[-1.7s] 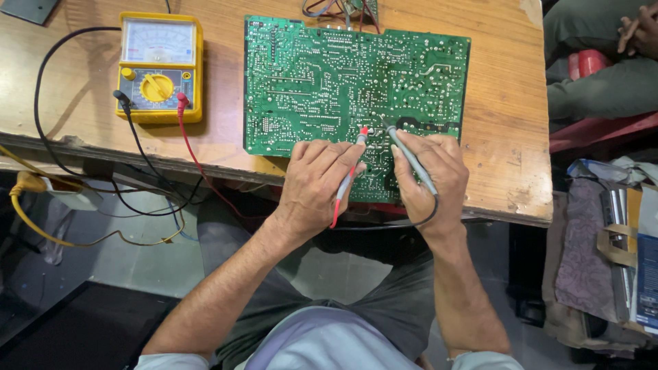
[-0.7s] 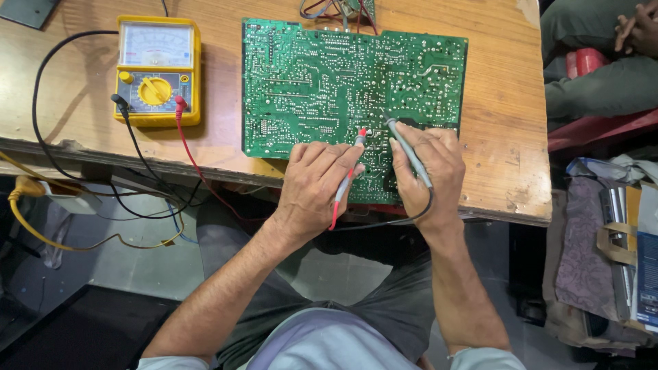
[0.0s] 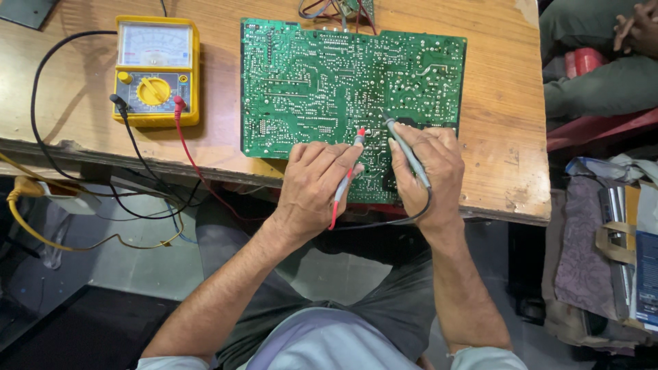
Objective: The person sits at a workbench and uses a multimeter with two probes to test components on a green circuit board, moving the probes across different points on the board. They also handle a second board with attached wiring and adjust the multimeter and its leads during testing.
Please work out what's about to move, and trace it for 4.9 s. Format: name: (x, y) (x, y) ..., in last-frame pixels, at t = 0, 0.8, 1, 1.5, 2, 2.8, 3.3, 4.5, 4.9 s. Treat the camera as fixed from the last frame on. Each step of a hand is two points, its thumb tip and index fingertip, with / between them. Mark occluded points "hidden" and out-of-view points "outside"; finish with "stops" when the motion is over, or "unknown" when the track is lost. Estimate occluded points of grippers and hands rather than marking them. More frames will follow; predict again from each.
black-tipped multimeter probe with black lead: (407, 152) (415, 129) (412, 124) (410, 122) (406, 123) (412, 121) (424, 120) (437, 121) (439, 121)
right hand: (393, 142)/(394, 124) (403, 123)/(402, 101) (399, 118)/(399, 97) (397, 117)/(397, 95) (392, 120)/(393, 95) (398, 115)/(400, 90) (412, 114)/(413, 90) (425, 118)/(427, 94) (428, 117)/(429, 94)

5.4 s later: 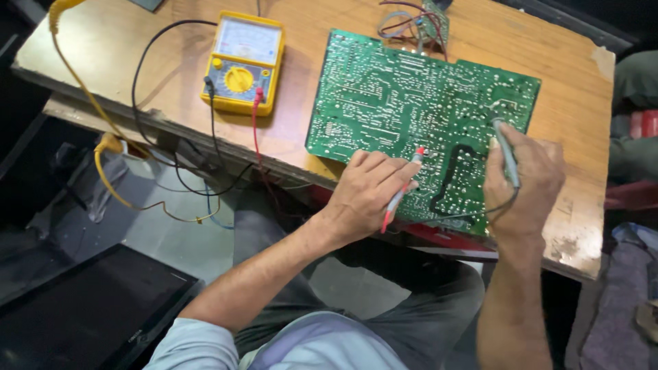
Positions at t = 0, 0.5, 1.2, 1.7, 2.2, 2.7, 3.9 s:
red-tipped multimeter probe with red lead: (403, 187) (408, 182) (390, 190) (383, 191) (381, 190) (388, 190) (388, 187)
black-tipped multimeter probe with black lead: (507, 152) (495, 165) (534, 186) (545, 182) (530, 184) (532, 175) (554, 189)
left hand: (412, 189)/(418, 165) (416, 184)/(421, 159) (400, 187)/(410, 166) (392, 189)/(402, 168) (391, 189)/(403, 167) (398, 188)/(409, 165) (398, 184)/(408, 163)
right hand: (499, 152)/(498, 130) (486, 159)/(492, 139) (526, 178)/(532, 161) (539, 169)/(541, 154) (517, 168)/(521, 155) (519, 160)/(523, 149) (553, 181)/(555, 169)

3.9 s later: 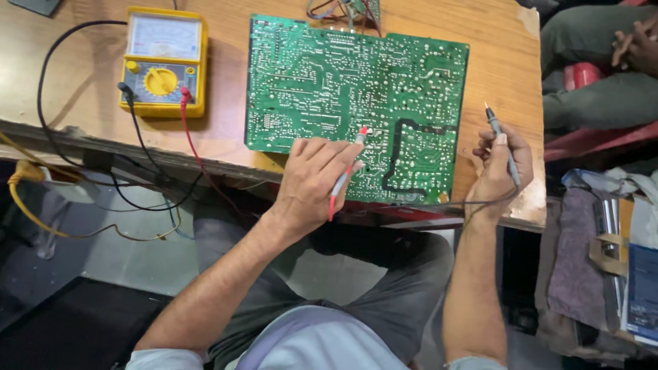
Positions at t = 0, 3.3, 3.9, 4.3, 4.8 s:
red-tipped multimeter probe with red lead: (345, 172) (211, 119) (193, 157) (248, 145) (267, 148)
black-tipped multimeter probe with black lead: (504, 147) hidden (469, 56) outside outside
left hand: (355, 168)/(361, 145) (218, 117)/(214, 92) (204, 119)/(225, 126) (262, 121)/(267, 109) (286, 140)/(284, 118)
right hand: (501, 139)/(501, 128) outside/(611, 366) (502, 51)/(457, 58) outside outside

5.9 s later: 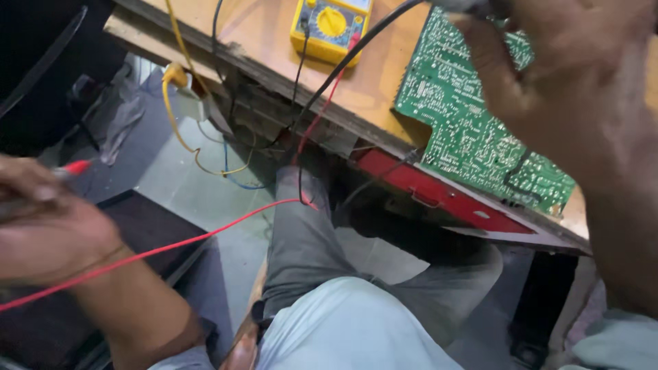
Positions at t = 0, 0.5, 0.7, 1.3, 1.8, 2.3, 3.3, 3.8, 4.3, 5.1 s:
red-tipped multimeter probe with red lead: (31, 192) (145, 240) (286, 221) (274, 197) (378, 215) (422, 213) (452, 104) (345, 93) (350, 66) (342, 61)
black-tipped multimeter probe with black lead: (468, 5) (329, 149) (318, 162) (301, 189) (307, 211) (220, 188) (446, 109) (332, 101) (339, 78) (336, 73)
black power plug with cord: hidden hidden hidden hidden hidden hidden hidden outside outside (168, 95)
left hand: outside/(41, 187) (156, 209)/(173, 165) (305, 199)/(297, 145) (270, 175)/(292, 165) (316, 225)/(300, 191) (224, 200)/(217, 197) outside outside outside (178, 97)/(182, 101)
right hand: (466, 38)/(473, 17) (371, 158)/(359, 134) (340, 170)/(327, 148) (293, 236)/(287, 207) (365, 228)/(375, 218) (436, 250)/(429, 226) (437, 93)/(452, 73) (337, 117)/(329, 68) (337, 84)/(335, 53) (338, 67)/(332, 40)

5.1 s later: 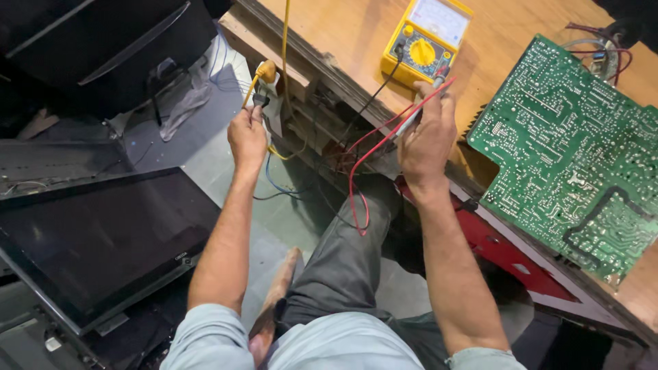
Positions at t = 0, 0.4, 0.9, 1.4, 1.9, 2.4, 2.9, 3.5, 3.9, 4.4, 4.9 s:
red-tipped multimeter probe with red lead: (425, 101) (424, 101) (423, 100) (414, 106) (408, 122) (405, 149) (422, 164) (463, 147) (455, 58) (445, 46) (436, 63)
black-tipped multimeter probe with black lead: (416, 111) (415, 111) (414, 109) (405, 115) (402, 134) (396, 170) (386, 161) (301, 102) (366, 71) (374, 85) (382, 89)
left hand: (259, 102)/(260, 106) (258, 98)/(257, 100) (258, 93)/(258, 101) (257, 90)/(258, 97) (260, 106)/(254, 94) (369, 157)/(406, 124) (382, 145)/(390, 120) (327, 77)/(333, 64) (391, 65)/(381, 32) (398, 84)/(391, 45) (404, 88)/(397, 52)
right hand: (419, 106)/(421, 81) (417, 104)/(419, 84) (418, 110)/(418, 85) (408, 118)/(410, 91) (403, 140)/(402, 105) (390, 171)/(386, 149) (405, 172)/(414, 143) (446, 149)/(505, 120) (446, 64)/(439, 51) (435, 69)/(419, 55) (415, 68)/(431, 67)

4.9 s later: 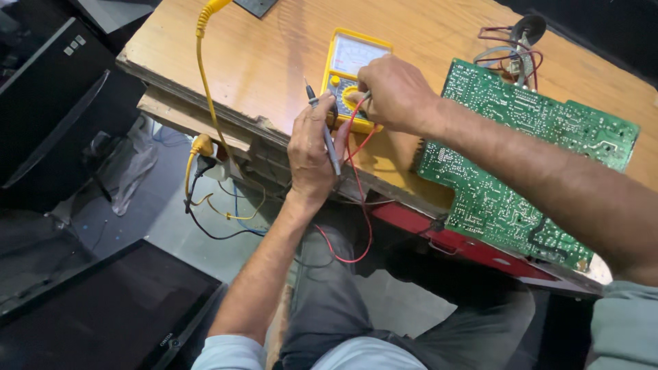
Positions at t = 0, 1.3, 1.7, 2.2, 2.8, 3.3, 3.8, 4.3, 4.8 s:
red-tipped multimeter probe with red lead: (370, 90) (383, 88) (403, 73) (538, 304) (506, 283) (512, 279) (523, 263) (514, 264) (522, 270)
black-tipped multimeter probe with black lead: (325, 132) (330, 134) (318, 136) (310, 160) (416, 263) (386, 253) (418, 236) (412, 241) (404, 234)
left hand: (346, 124)/(329, 95) (352, 125)/(330, 97) (340, 127)/(322, 103) (339, 156)/(339, 123) (436, 249)/(450, 236) (402, 230)/(407, 215) (429, 217)/(425, 196) (425, 215)/(423, 197) (421, 213)/(418, 194)
right hand: (352, 100)/(367, 94) (369, 93)/(374, 104) (373, 58)/(380, 58) (624, 288)/(570, 283) (524, 258)/(549, 249) (529, 249)/(562, 242) (544, 245)/(559, 229) (538, 244)/(556, 232) (532, 251)/(561, 242)

